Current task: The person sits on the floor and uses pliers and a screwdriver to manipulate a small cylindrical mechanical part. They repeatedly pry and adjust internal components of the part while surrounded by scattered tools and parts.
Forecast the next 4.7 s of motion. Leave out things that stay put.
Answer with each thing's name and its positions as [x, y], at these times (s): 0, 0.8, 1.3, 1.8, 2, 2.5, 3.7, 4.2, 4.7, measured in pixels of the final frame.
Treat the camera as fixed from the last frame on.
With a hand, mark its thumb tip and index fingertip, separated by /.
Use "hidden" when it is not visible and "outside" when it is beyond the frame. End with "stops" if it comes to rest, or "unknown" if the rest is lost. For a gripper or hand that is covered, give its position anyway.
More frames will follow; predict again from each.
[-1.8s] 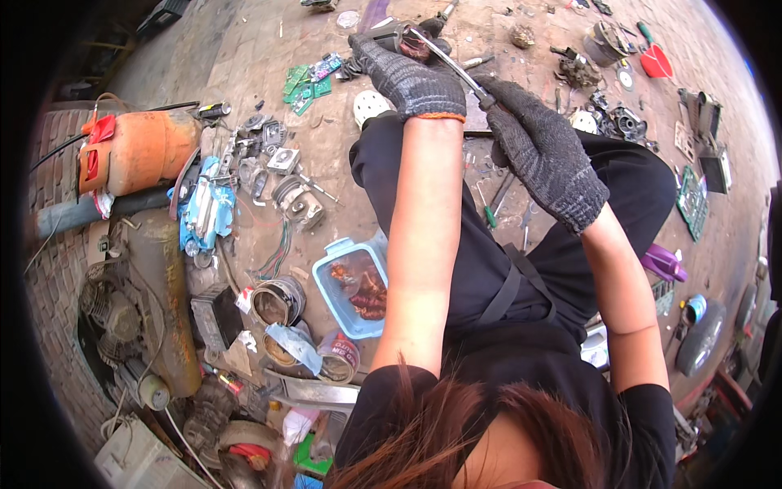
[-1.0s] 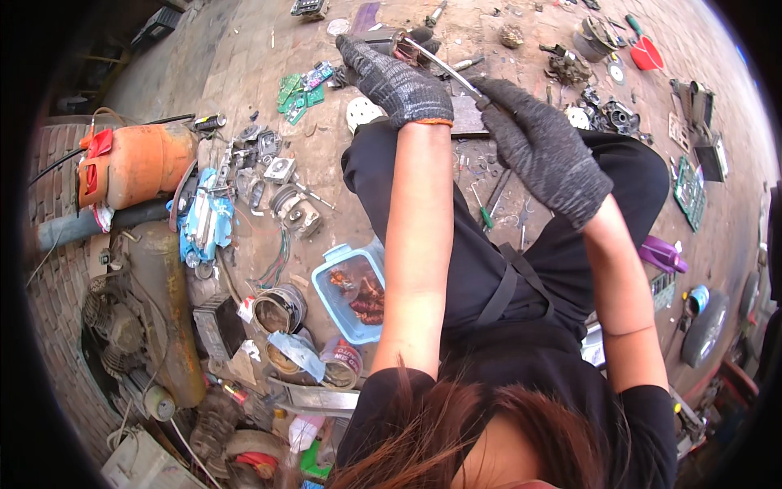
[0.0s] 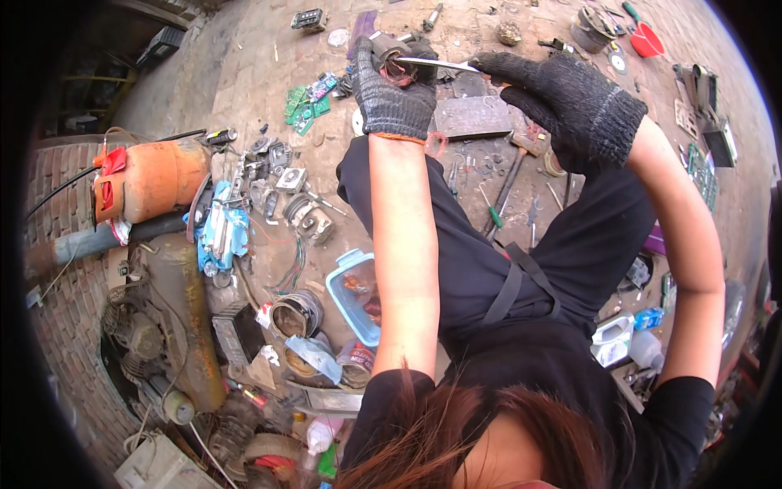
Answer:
cylindrical metal motor stator: [393, 57] [385, 51] [358, 54] [366, 60] [364, 60] [386, 52] [403, 56] [392, 39] [381, 47]
long flathead screwdriver: [479, 70] [431, 65] [386, 88] [440, 95] [453, 89] [457, 70] [429, 80] [411, 78] [483, 88]
copper wire winding: [397, 73] [395, 68] [383, 70] [371, 73] [370, 72] [394, 68] [407, 70] [396, 54] [385, 57]
left hand: [360, 39]/[384, 42] [346, 36]/[378, 35] [308, 51]/[349, 34] [315, 53]/[361, 15] [315, 51]/[372, 15] [346, 32]/[389, 7] [385, 26]/[389, 17] [352, 24]/[373, 20] [333, 33]/[360, 62]
right hand: [510, 93]/[484, 63] [459, 97]/[442, 63] [415, 156]/[408, 111] [469, 127]/[444, 80] [486, 125]/[462, 77] [485, 94]/[457, 55] [443, 139]/[433, 102] [423, 156]/[414, 98] [512, 135]/[493, 77]

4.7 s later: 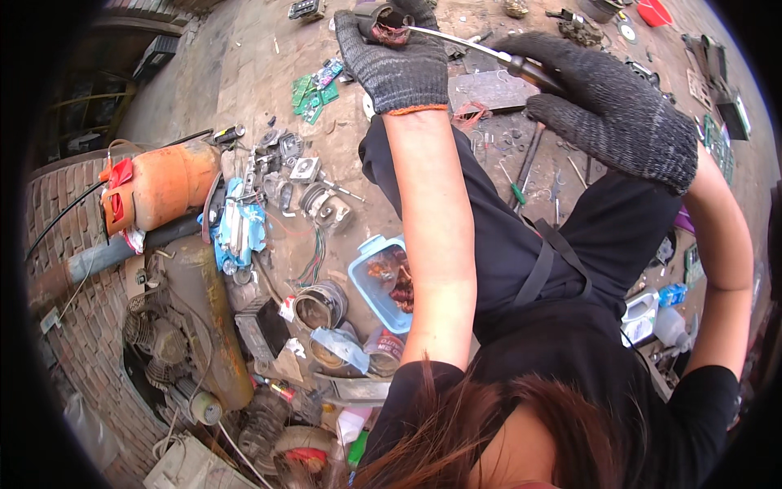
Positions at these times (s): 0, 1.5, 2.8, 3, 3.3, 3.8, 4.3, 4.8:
cylindrical metal motor stator: [386, 23] [556, 53] [533, 55] [535, 49] [542, 49] [525, 37] [491, 47] [497, 47]
long flathead screwdriver: [503, 57] [622, 18] [597, 50] [573, 62] [568, 62] [575, 55] [575, 52] [571, 49]
copper wire winding: [391, 34] [557, 53] [534, 57] [535, 55] [541, 53] [550, 51] [515, 54] [526, 51]
left hand: [332, 14]/[364, 40] [560, 76]/[540, 21] [522, 61]/[529, 24] [522, 60]/[536, 33] [524, 64]/[547, 30] [516, 21]/outside [456, 12]/[470, 25] [461, 15]/[471, 22]
right hand: [539, 106]/[512, 45] [583, 36]/[596, 14] [563, 51]/[566, 48] [549, 57]/[544, 59] [547, 57]/[533, 60] [548, 48]/[539, 53] [538, 57]/[541, 52] [535, 57]/[545, 55]

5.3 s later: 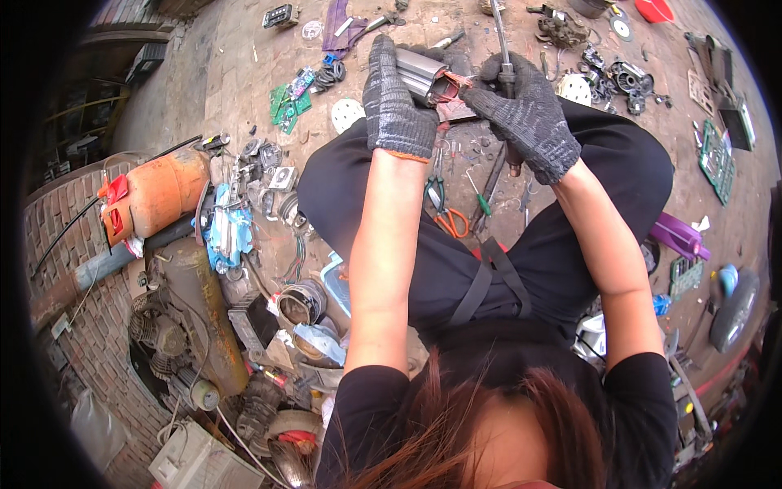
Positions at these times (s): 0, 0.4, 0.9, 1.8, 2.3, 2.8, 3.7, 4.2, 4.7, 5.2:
cylindrical metal motor stator: [420, 75] [422, 77] [403, 77] [410, 50] [385, 56] [380, 58] [391, 62] [391, 79] [408, 91] [404, 85]
long flathead screwdriver: [507, 73] [496, 77] [484, 93] [492, 76] [544, 60] [521, 72] [497, 84] [523, 70] [505, 79] [504, 78]
copper wire winding: [450, 86] [452, 86] [438, 94] [451, 67] [501, 37] [472, 50] [440, 74] [468, 54] [458, 66] [453, 66]
left hand: [376, 43]/[396, 52] [382, 43]/[395, 51] [357, 47]/[376, 49] [390, 46]/[385, 38] [337, 51]/[368, 38] [348, 55]/[380, 46] [345, 51]/[374, 46] [351, 61]/[384, 50] [365, 76]/[415, 54] [355, 70]/[401, 48]
right hand: [464, 93]/[480, 78] [455, 97]/[470, 75] [453, 103]/[464, 108] [467, 71]/[466, 92] [513, 47]/[503, 64] [487, 64]/[479, 76] [460, 93]/[464, 91] [482, 73]/[480, 67] [471, 79]/[471, 87] [467, 79]/[468, 85]

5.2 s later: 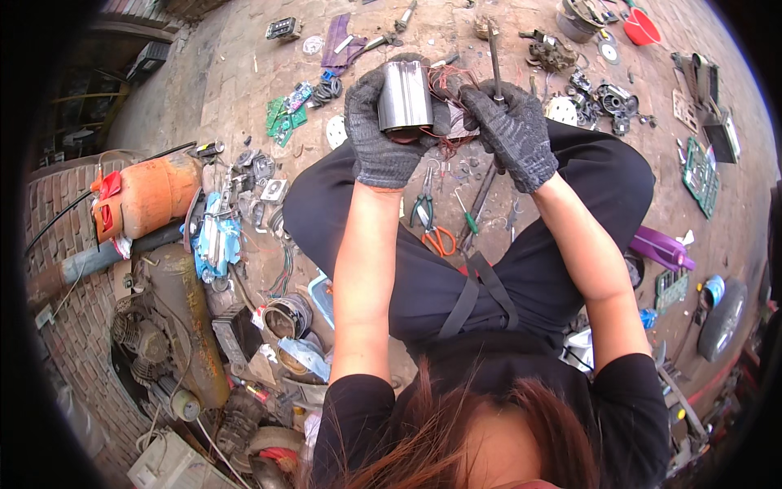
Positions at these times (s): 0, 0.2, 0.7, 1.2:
long flathead screwdriver: [497, 95] [497, 97] [516, 90] [518, 85]
copper wire winding: [451, 83] [450, 83] [467, 75] [466, 74]
left hand: [362, 81]/[405, 63] [364, 79]/[398, 61] [386, 71]/[415, 71] [373, 72]/[401, 74]
right hand: [463, 95]/[463, 101] [465, 96]/[462, 104] [492, 76]/[483, 86] [487, 79]/[482, 92]

